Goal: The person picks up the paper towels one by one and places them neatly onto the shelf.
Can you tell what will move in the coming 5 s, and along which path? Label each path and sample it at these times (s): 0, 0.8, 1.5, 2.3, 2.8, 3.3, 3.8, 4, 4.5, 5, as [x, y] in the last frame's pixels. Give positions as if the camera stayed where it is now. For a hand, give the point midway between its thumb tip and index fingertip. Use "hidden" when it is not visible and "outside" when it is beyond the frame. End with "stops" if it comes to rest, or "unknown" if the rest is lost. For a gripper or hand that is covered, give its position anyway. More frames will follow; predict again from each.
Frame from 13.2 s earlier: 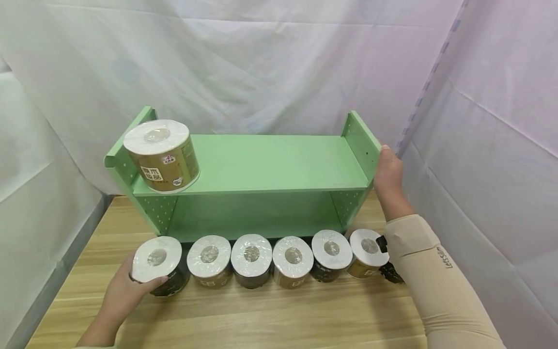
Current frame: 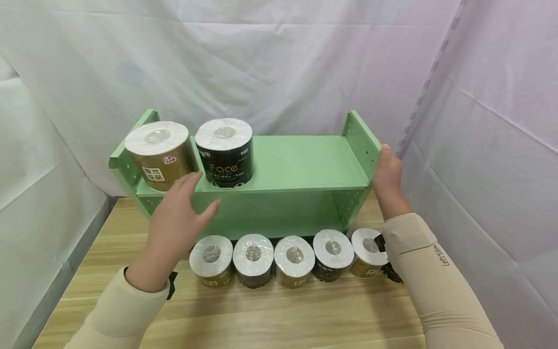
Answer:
left hand: [207, 187] [208, 216] [210, 235] [214, 250] [215, 254] stops

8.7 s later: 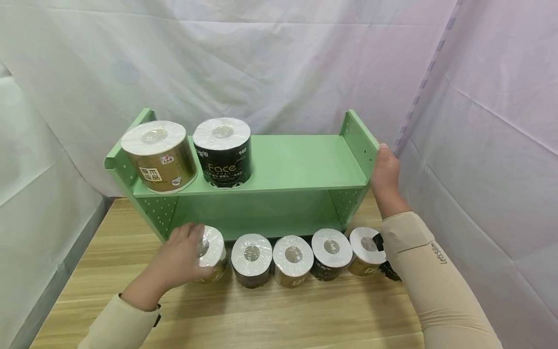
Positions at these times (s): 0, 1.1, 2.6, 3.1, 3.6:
paper roll in gold wrapper: [203, 255] [212, 248] [255, 226] [263, 206] [269, 186]
left hand: [205, 249] [215, 242] [255, 222] [264, 204] [270, 180]

